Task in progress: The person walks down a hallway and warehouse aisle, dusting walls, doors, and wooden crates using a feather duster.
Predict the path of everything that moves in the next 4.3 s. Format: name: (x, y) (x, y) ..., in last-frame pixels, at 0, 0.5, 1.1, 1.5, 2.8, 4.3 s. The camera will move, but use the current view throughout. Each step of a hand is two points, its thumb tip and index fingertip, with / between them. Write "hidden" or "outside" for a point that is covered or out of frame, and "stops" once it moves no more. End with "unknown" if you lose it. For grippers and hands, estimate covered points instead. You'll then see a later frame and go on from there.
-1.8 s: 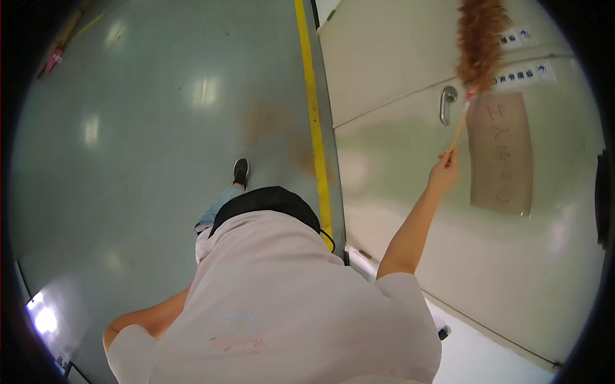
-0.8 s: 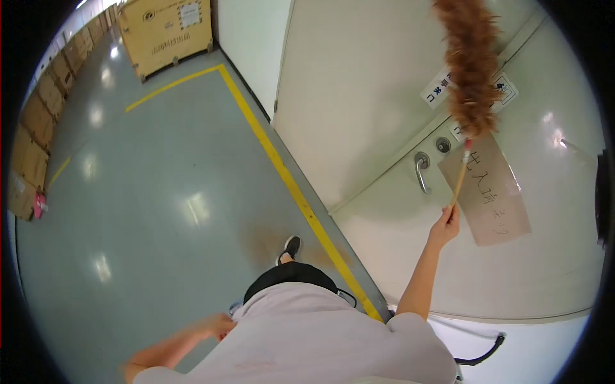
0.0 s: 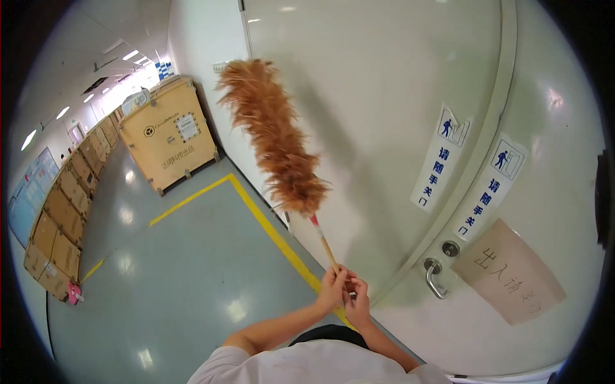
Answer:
brown feather duster: (283, 161) (333, 52) (377, 30) (260, 33) (322, 37) (346, 74)
left hand: (343, 268)/(344, 267) (330, 165)/(332, 177) (314, 123)/(313, 133) (277, 104)/(282, 115) (313, 119)/(314, 131) (320, 241)/(330, 239)
right hand: (348, 292)/(356, 280) (363, 307)/(365, 305) (333, 304)/(335, 302) (326, 314)/(331, 313) (328, 318)/(333, 316) (360, 216)/(361, 218)

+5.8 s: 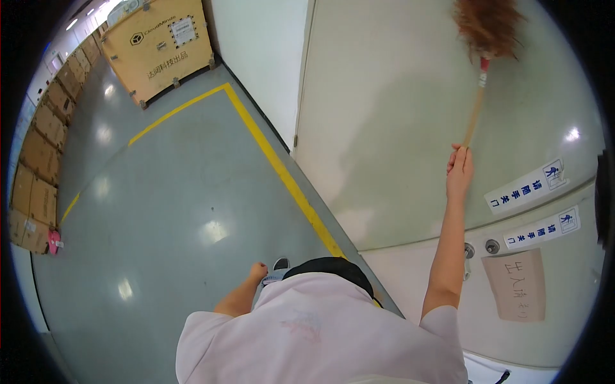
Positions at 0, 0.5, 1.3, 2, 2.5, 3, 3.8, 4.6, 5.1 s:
brown feather duster: (487, 40) (351, 86) (481, 117) (372, 229) (352, 169) (320, 148) (297, 165) outside (274, 110)
left hand: (266, 268)/(266, 269) (266, 277)/(265, 276) (269, 281)/(267, 279) (283, 301)/(280, 301) (281, 322)/(280, 322) (265, 312)/(264, 313) (243, 290)/(243, 293) (228, 244)/(228, 248) (206, 234)/(206, 238)
right hand: (461, 150)/(453, 150) (401, 178)/(404, 177) (467, 234)/(464, 235) (412, 278)/(416, 281) (400, 228)/(402, 232) (368, 196)/(372, 196) (338, 172)/(341, 172) (330, 76)/(330, 81) (310, 143)/(315, 152)

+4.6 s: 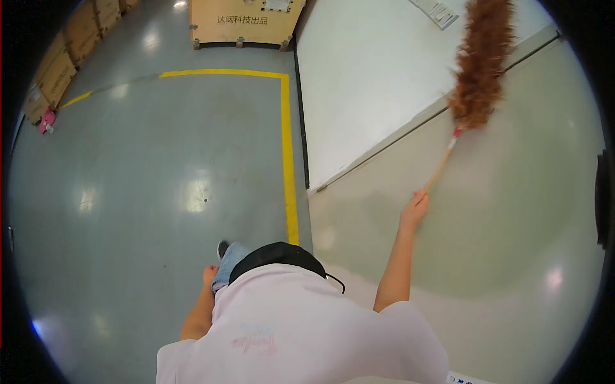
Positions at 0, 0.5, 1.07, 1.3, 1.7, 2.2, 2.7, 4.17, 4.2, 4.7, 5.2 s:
brown feather duster: (475, 88) (332, 161) (521, 49) (463, 24) (366, 46) outside outside (337, 87) (332, 95) (323, 85) (352, 23)
left hand: (217, 267)/(215, 269) (198, 246)/(195, 248) (190, 232)/(189, 233) (189, 239)/(188, 240) (191, 239)/(190, 240) (212, 163)/(212, 166) (207, 159)/(205, 163) (208, 161)/(205, 164) (207, 162)/(205, 165) (202, 170)/(200, 173) (200, 173)/(199, 177)
right hand: (421, 191)/(416, 192) (353, 224)/(352, 233) (440, 160)/(429, 162) (419, 139)/(410, 145) (372, 133)/(369, 141) (421, 64)/(412, 66) (372, 54)/(367, 61) (353, 144)/(356, 151) (349, 149)/(352, 156) (341, 126)/(343, 135) (345, 80)/(345, 86)

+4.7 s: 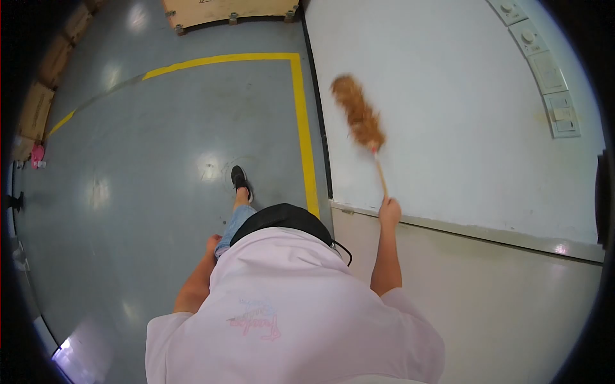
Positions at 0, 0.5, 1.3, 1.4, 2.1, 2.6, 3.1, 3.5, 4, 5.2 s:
brown feather duster: (365, 127) (419, 40) (349, 82) (362, 33) outside (315, 57) hidden hidden outside hidden
left hand: (224, 238)/(221, 239) (221, 239)/(220, 240) (211, 229)/(209, 230) (209, 229)/(208, 230) (217, 210)/(215, 214) (209, 162)/(209, 165) (202, 123)/(201, 127) (189, 111)/(187, 114) (170, 107)/(168, 112) (183, 63)/(182, 67)
right hand: (387, 196)/(387, 205) (403, 139)/(399, 144) (380, 137)/(381, 146) (392, 116)/(391, 124) (388, 73)/(384, 82) (350, 90)/(353, 100) (414, 1)/(407, 4) outside (325, 2)/(327, 11) outside

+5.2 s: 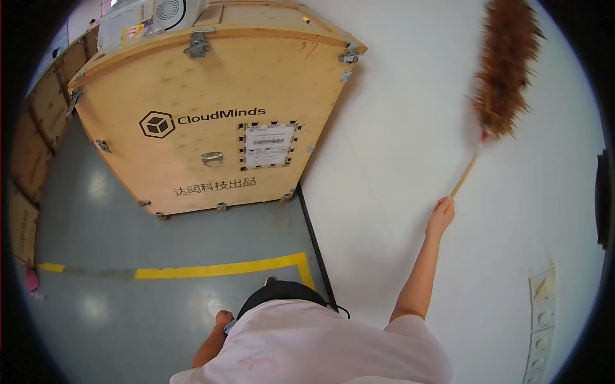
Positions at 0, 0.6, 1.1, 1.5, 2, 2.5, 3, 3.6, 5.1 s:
brown feather duster: (501, 88) (344, 175) (339, 179) (390, 92) (355, 83) (202, 86) (239, 81) (73, 157) (213, 88)
left hand: (230, 315)/(229, 316) (231, 303)/(230, 305) (228, 305)/(227, 306) (221, 303)/(222, 305) (212, 311)/(212, 313) (207, 320)/(206, 321) (199, 332)/(198, 333) (191, 342)/(192, 344) (120, 278)/(121, 280)
right hand: (448, 198)/(440, 204) (366, 233)/(366, 241) (351, 251)/(348, 258) (357, 210)/(349, 212) (327, 195)/(322, 198) (235, 241)/(236, 242) (225, 220)/(225, 224) (135, 259)/(140, 260) (157, 178)/(155, 184)

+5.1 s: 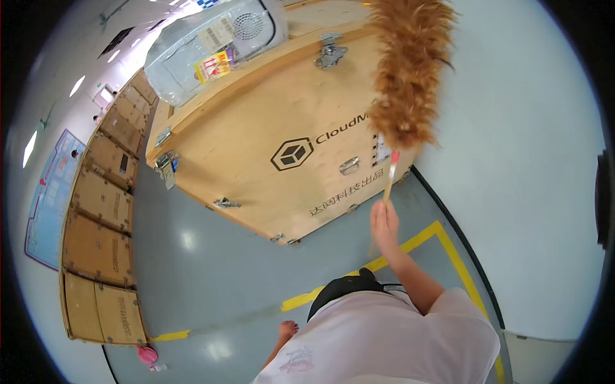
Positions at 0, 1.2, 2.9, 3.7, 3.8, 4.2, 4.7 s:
brown feather duster: (406, 96) (403, 80) (307, 224) (212, 188) (229, 150) (251, 175) (283, 134)
left hand: (297, 323)/(297, 323) (303, 326)/(304, 327) (320, 349)/(320, 350) (336, 342)/(338, 341) (348, 336)/(349, 335) (392, 316)/(394, 318) (406, 312)/(407, 314)
right hand: (379, 205)/(376, 211) (342, 126)/(341, 128) (289, 240)/(290, 243) (341, 181)/(330, 171) (342, 159)/(331, 149) (348, 134)/(337, 129) (375, 113)/(368, 108)

